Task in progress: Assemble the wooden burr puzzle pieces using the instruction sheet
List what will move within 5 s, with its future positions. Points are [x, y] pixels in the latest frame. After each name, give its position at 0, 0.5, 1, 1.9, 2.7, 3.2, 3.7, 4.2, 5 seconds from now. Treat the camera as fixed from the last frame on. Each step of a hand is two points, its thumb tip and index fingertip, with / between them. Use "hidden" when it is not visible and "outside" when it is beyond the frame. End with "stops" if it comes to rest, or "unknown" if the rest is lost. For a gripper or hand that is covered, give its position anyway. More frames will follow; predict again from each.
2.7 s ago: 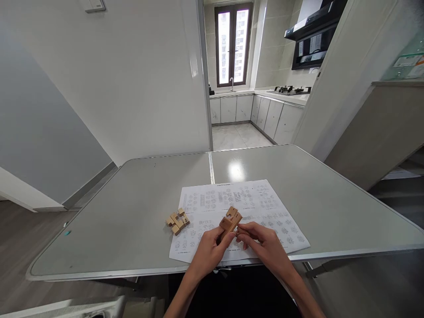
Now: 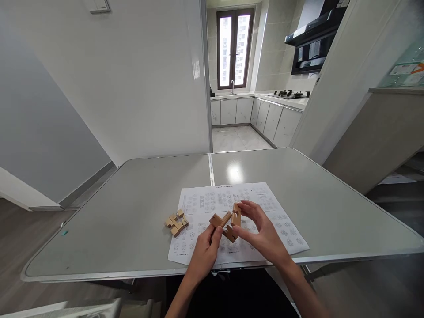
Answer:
dark brown wooden burr puzzle: [227, 222] [229, 228] [224, 228] [225, 235] [268, 195] [273, 189] stops
left hand: [222, 227]/[227, 226] [227, 230]/[233, 230] [217, 223]/[218, 222] [213, 221]/[217, 226] [219, 229]/[221, 232] stops
right hand: [235, 226]/[241, 202] [234, 231]/[234, 210] [226, 238]/[228, 216] [220, 257]/[228, 223] [262, 200]/[273, 190] [268, 191]/[279, 184] [275, 198]/[287, 188] [266, 217]/[264, 219] [264, 220]/[262, 222]

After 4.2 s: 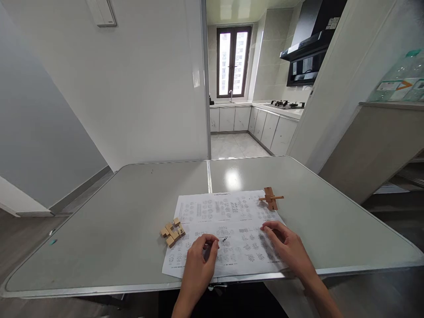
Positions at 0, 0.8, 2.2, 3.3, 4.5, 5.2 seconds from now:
light wooden burr puzzle: [173, 232] [173, 232] [173, 232] [173, 232] [204, 237] [237, 248]
left hand: [219, 239]/[220, 245] [218, 239]/[219, 247] [218, 239]/[219, 246] [205, 243]/[207, 245] [213, 245]/[205, 220] [247, 264]/[240, 231]

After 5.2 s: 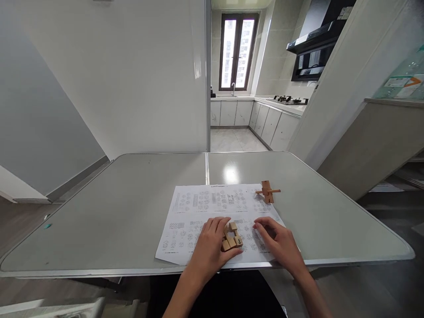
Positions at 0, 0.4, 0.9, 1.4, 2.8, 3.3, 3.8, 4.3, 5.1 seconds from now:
light wooden burr puzzle: [230, 238] [227, 236] [227, 238] [221, 236] [221, 238] [220, 242] [221, 243] [221, 243] [213, 233]
left hand: [239, 253]/[233, 222] [224, 251]/[218, 226] [222, 252]/[217, 227] [221, 250]/[215, 222] [228, 253]/[219, 222] [229, 259]/[225, 227] [231, 264]/[226, 229] [229, 265]/[229, 234] [220, 242]/[208, 219]
right hand: [257, 223]/[254, 225] [242, 247]/[238, 234] [245, 242]/[246, 242] [241, 224]/[232, 221] [230, 240]/[226, 233] [229, 243]/[226, 238] [228, 243]/[226, 237] [228, 242]/[224, 239] [226, 244]/[223, 234]

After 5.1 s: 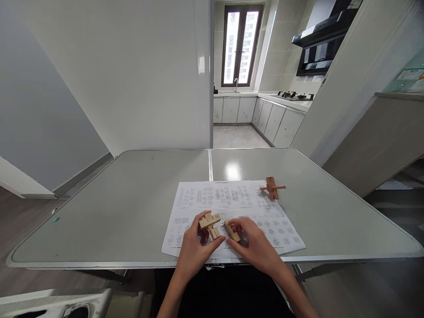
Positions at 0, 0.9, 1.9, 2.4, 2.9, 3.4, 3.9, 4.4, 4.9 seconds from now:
light wooden burr puzzle: [217, 227] [214, 228] [216, 230] [216, 230] [216, 232] [217, 234] [220, 239] [256, 217] [279, 207]
left hand: [225, 236]/[213, 214] [228, 242]/[217, 216] [230, 246]/[222, 218] [229, 247]/[220, 217] [226, 246]/[222, 219] [230, 251]/[223, 220] [232, 256]/[227, 225] [229, 249]/[222, 218] [227, 241]/[226, 228]
right hand: [230, 239]/[228, 228] [225, 232]/[219, 219] [228, 227]/[223, 217] [226, 228]/[225, 217] [223, 232]/[225, 217] [229, 228]/[221, 222] [229, 231]/[226, 240] [265, 214]/[262, 217] [288, 204]/[290, 211]

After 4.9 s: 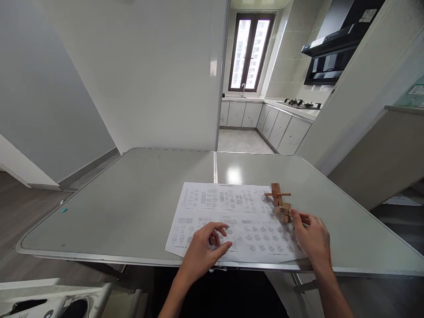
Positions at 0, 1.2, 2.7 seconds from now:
left hand: [232, 243]/[230, 229] [228, 234]/[228, 227] [226, 233]/[227, 227]
right hand: [293, 210]/[295, 218] [263, 229]/[263, 238] [263, 228]/[262, 236]

